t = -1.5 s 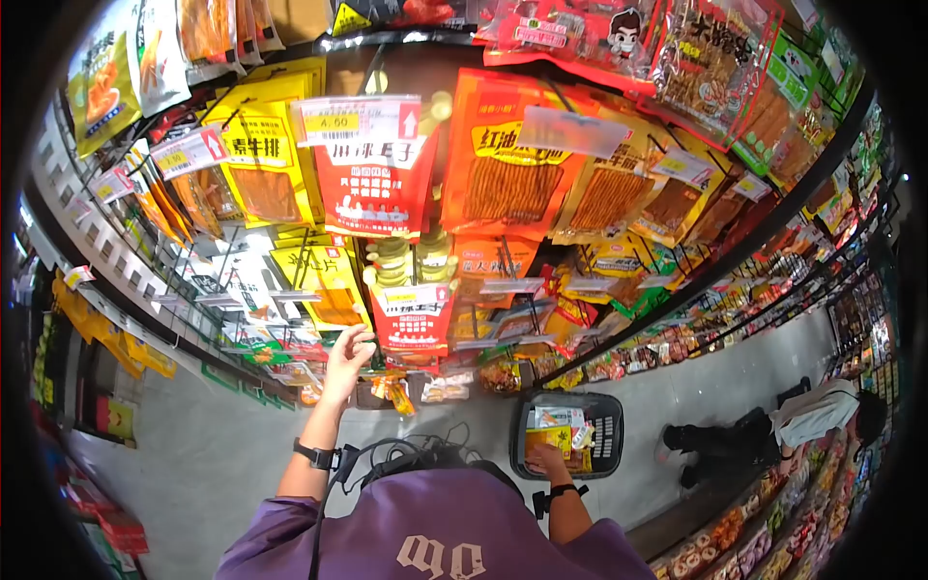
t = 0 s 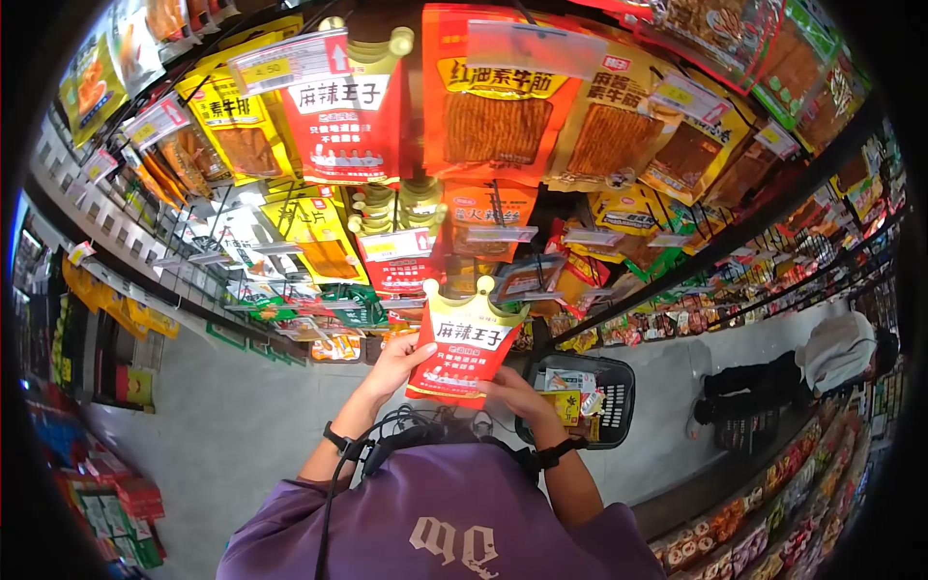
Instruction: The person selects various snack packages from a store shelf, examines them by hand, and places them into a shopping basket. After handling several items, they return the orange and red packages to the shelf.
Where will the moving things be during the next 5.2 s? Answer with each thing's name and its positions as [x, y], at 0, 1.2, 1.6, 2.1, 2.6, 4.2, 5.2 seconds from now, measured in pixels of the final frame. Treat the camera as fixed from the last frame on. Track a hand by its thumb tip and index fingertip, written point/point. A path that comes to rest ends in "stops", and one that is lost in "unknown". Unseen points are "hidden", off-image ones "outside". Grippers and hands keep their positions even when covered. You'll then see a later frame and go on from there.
red crown-topped snack packet: [463, 348] [591, 398] stops
yellow snack packet: [561, 409] [561, 409] [561, 409] [559, 399] [553, 404] hidden [326, 416]
left hand: [434, 346]/[445, 342] [459, 355]/[466, 350] [432, 354]/[440, 346] [424, 398]/[425, 396] [451, 411]/[444, 407] [327, 441]/[332, 430] [295, 417]/[302, 403]
right hand: [480, 384]/[470, 368] [544, 392]/[533, 387] [557, 387]/[547, 384] [567, 418]/[569, 418] [559, 418]/[563, 417] [489, 375]/[489, 359] [314, 401]/[326, 369]

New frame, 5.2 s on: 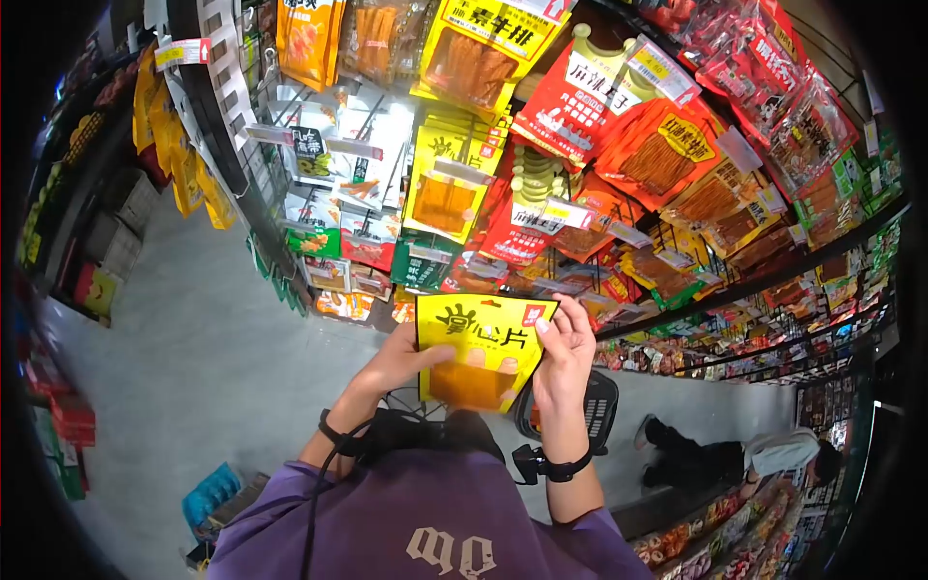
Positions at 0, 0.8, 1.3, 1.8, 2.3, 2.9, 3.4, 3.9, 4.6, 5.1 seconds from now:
yellow snack packet: [480, 352] [433, 324] [446, 288] [444, 241] [446, 227] [448, 208] [448, 230] stops
dark gray shopping basket: [583, 410] [583, 410] [583, 410] [583, 410] [583, 410] [583, 410] [583, 410] [583, 410] [583, 410] [562, 401]
left hand: [450, 349]/[456, 335] [403, 307]/[409, 303] [419, 258]/[425, 267] [421, 220]/[424, 222] [425, 204]/[427, 205] [434, 180]/[435, 183] [410, 206]/[404, 202] [326, 405]/[325, 409] [458, 377]/[459, 376] [432, 459]/[428, 462]
right hand: [539, 323]/[556, 294] [462, 316]/[452, 319] [473, 272]/[463, 274] [478, 221]/[468, 229] [481, 210]/[471, 217] [480, 233]/[479, 212] [507, 333]/[504, 327] [531, 459]/[527, 462] [543, 398]/[544, 404] [523, 413]/[525, 414]

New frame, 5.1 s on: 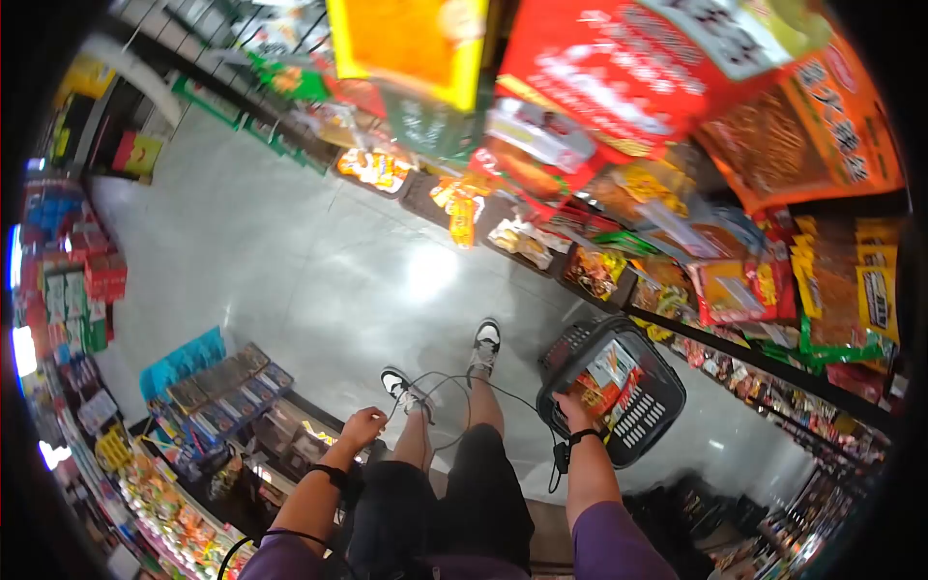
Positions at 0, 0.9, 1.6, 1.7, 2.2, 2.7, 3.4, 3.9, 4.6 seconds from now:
red crown-topped snack packet: [625, 394] [625, 394] [625, 394] [625, 394] [392, 286] [363, 293] [69, 395] hidden hidden
dark gray shopping basket: [612, 391] [504, 353] [378, 289] [368, 287] hidden hidden hidden hidden hidden
left hand: [385, 419]/[383, 418] [332, 433]/[336, 432] [340, 426]/[345, 423] [330, 426]/[335, 422] [332, 419]/[337, 420] [325, 400]/[332, 399] [127, 427]/[118, 395] unknown
right hand: [551, 394]/[556, 392] [416, 376]/[429, 363] [407, 368]/[414, 366] [398, 364]/[403, 363] [377, 346]/[384, 323] [374, 324]/[379, 318] [75, 428]/[60, 410] unknown

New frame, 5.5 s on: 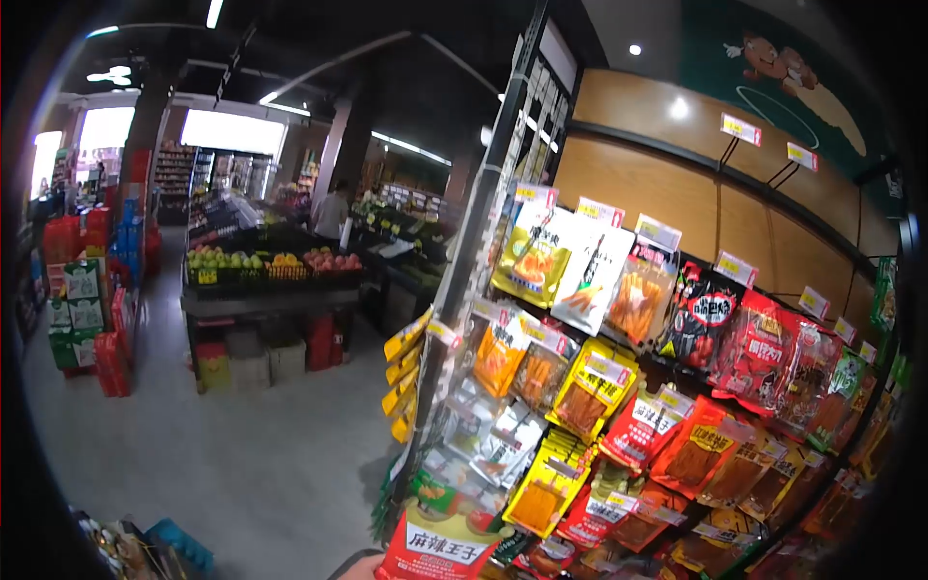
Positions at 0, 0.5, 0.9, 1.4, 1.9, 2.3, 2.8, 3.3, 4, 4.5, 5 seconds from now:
red crown-topped snack packet: [441, 548] [483, 560] [472, 544] [456, 554] [458, 541] [440, 548] [433, 551] [437, 549] [495, 548] [581, 532] [635, 480]
left hand: outside/[410, 558] outside/[451, 569] [441, 579]/[442, 557] outside/[446, 565] outside/[408, 576] outside/[398, 572] outside outside outside [532, 564]/[535, 560] [611, 490]/[618, 452]
right hand: outside/[437, 575] outside [512, 568]/[511, 556] outside/[469, 557] [448, 577]/[451, 564] outside/[440, 566] outside/[436, 566] outside/[438, 567] outside/[488, 565] [571, 562]/[569, 551] [634, 505]/[633, 495]

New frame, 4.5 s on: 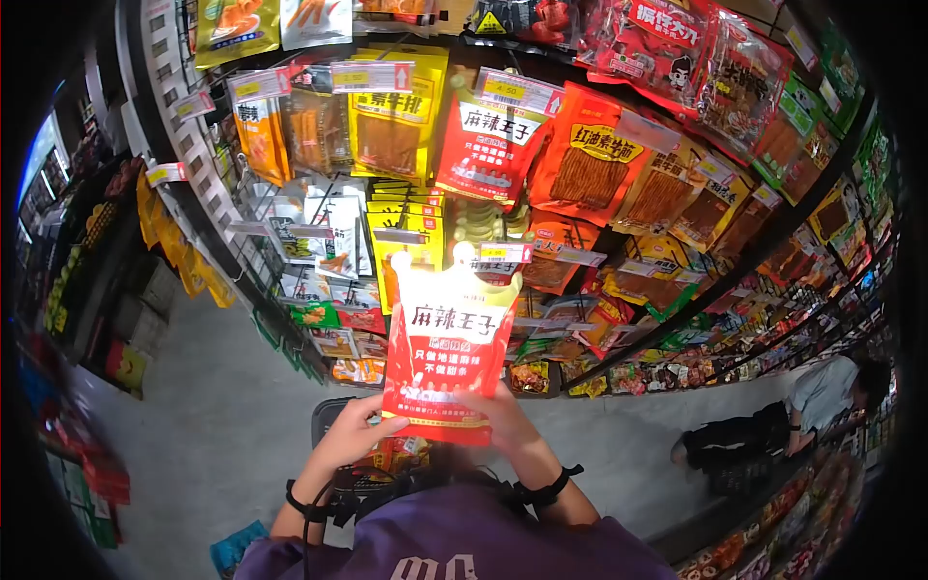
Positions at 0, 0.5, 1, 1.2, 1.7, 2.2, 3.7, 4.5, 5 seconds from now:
red crown-topped snack packet: [448, 348] [495, 239] [489, 205] [484, 208] [488, 202] [483, 207] [494, 162] [500, 145] [500, 145]
left hand: [406, 421]/[410, 406] [459, 271]/[443, 204] [518, 183]/[514, 123] [503, 188]/[494, 125] [507, 187]/[489, 136] [497, 187]/[494, 125] [508, 146]/[519, 101] [260, 433]/[252, 411] [307, 524]/[303, 520]
right hand: [457, 396]/[451, 372] [514, 276]/[508, 255] [517, 226]/[502, 213] [517, 212]/[510, 199] [522, 208]/[513, 196] [518, 207]/[510, 189] [532, 189]/[535, 169] [406, 336]/[398, 321] [356, 437]/[351, 430]

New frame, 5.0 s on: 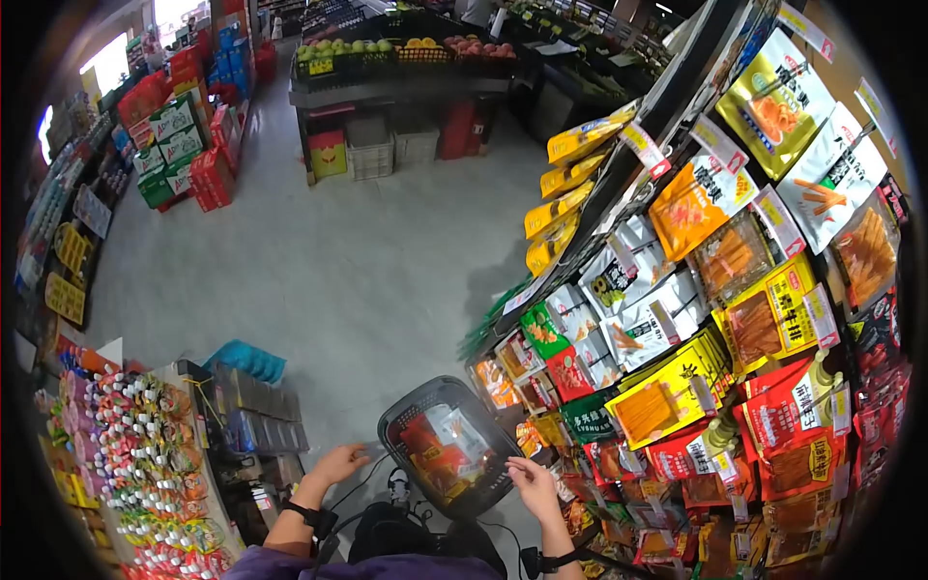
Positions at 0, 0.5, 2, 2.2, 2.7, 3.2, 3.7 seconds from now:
orange snack packet with yellow label: [426, 448] [426, 448] [509, 449] [519, 447] [538, 501] [558, 440] [571, 448]
left hand: [370, 463]/[365, 452] [391, 483]/[387, 483] [425, 436]/[423, 434] [426, 424]/[426, 406] [499, 508]/[503, 496] [520, 496]/[530, 477] [531, 504]/[541, 483]
right hand: [513, 471]/[512, 461] [487, 487]/[483, 486] [500, 462]/[501, 462] [523, 479]/[524, 480] [611, 553]/[618, 548] [554, 536]/[563, 510] [556, 523]/[560, 507]

